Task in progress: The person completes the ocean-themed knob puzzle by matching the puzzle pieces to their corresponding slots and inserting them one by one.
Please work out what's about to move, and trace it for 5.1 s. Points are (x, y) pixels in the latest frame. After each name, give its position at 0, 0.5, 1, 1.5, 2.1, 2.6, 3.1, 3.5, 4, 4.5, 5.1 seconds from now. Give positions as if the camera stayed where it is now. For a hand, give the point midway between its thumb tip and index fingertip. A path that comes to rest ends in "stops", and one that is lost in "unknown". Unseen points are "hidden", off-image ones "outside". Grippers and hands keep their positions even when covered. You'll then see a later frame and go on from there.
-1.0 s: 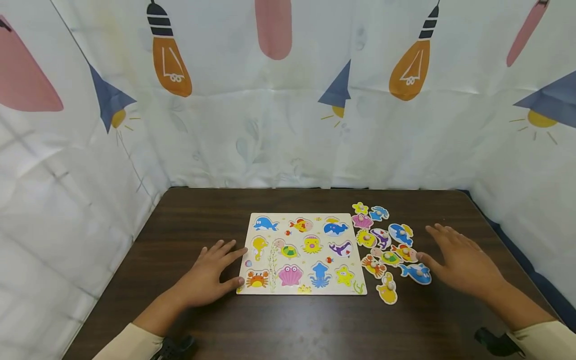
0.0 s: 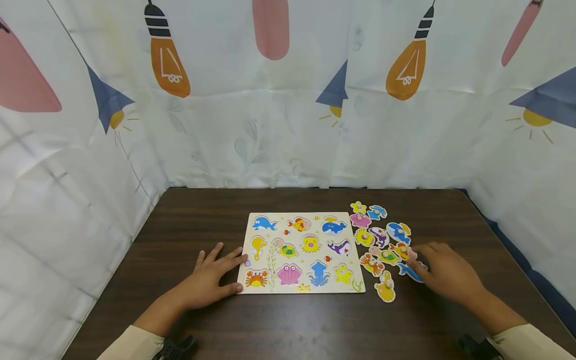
light blue shark puzzle piece: (413, 272) (411, 272) (422, 276) (416, 262) (397, 242) (383, 235) (367, 228) (355, 223) (339, 223) (327, 223) (318, 222)
right hand: (404, 260) (408, 275) (417, 279) (414, 270) (394, 249) (380, 240) (364, 234) (351, 230) (334, 227) (322, 226) (311, 225)

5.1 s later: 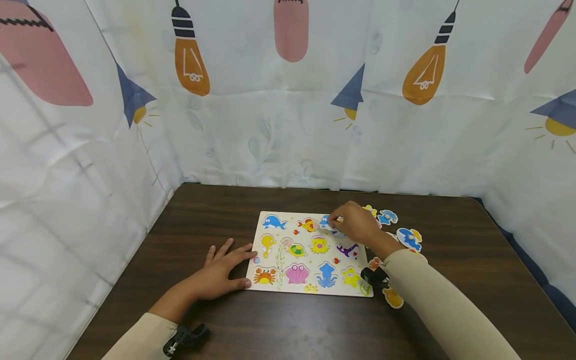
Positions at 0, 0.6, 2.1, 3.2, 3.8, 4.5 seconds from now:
light blue shark puzzle piece: (328, 223) (316, 220) (293, 220) (277, 221) (272, 221) (271, 221)
right hand: (321, 226) (310, 223) (285, 223) (268, 222) (261, 222) (261, 224)

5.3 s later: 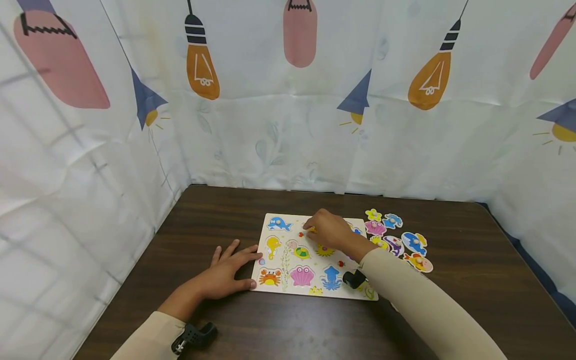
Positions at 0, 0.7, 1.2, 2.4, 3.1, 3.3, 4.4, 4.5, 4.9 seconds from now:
orange and yellow fish puzzle piece: (419, 262) (419, 262) hidden hidden (416, 260) (416, 261) (402, 247) (399, 245) (385, 241)
right hand: (296, 236) (322, 240) (343, 244) (393, 251) (412, 267) (412, 267) (396, 253) (392, 251) (378, 247)

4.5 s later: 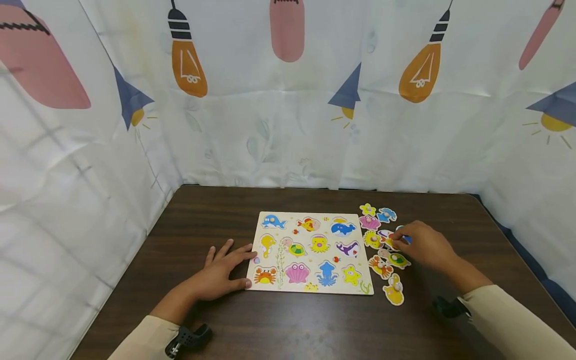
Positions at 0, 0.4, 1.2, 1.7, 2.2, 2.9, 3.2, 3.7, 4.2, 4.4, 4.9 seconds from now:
orange and yellow fish puzzle piece: (392, 240) (378, 236) (355, 229) (342, 226) (333, 225) (322, 225) (317, 225) (311, 225) stops
right hand: (387, 246) (372, 242) (349, 234) (334, 229) (326, 228) (313, 227) (310, 226) (304, 226) (299, 226) stops

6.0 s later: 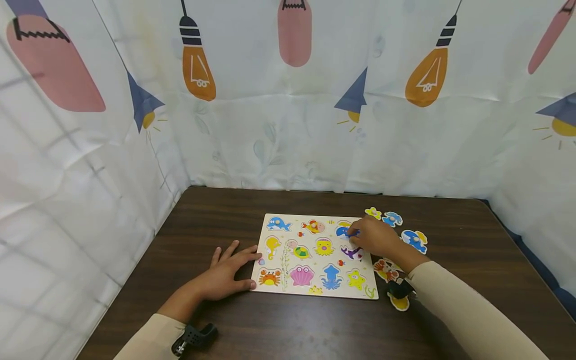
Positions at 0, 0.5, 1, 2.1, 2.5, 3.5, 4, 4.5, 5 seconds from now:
blue whale puzzle piece with yellow spout: (414, 240) (414, 240) hidden (415, 241) (417, 240) (396, 233) (380, 232) (368, 232) (359, 231)
right hand: (341, 241) (361, 244) (379, 242) (409, 242) (412, 244) (391, 235) (374, 236) (362, 235) (353, 234)

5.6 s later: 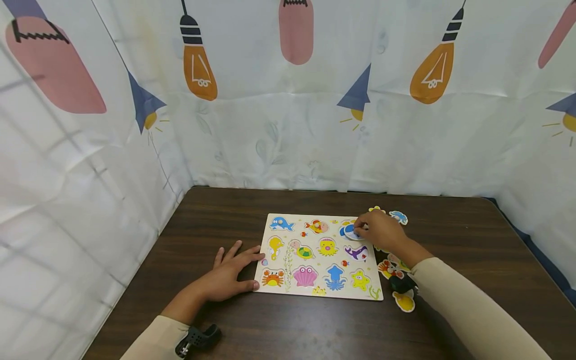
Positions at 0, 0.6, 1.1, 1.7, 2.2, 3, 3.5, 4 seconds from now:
right hand: (348, 234) (341, 234) (340, 235) (356, 236) (376, 241) (392, 259) (396, 280) (397, 299)

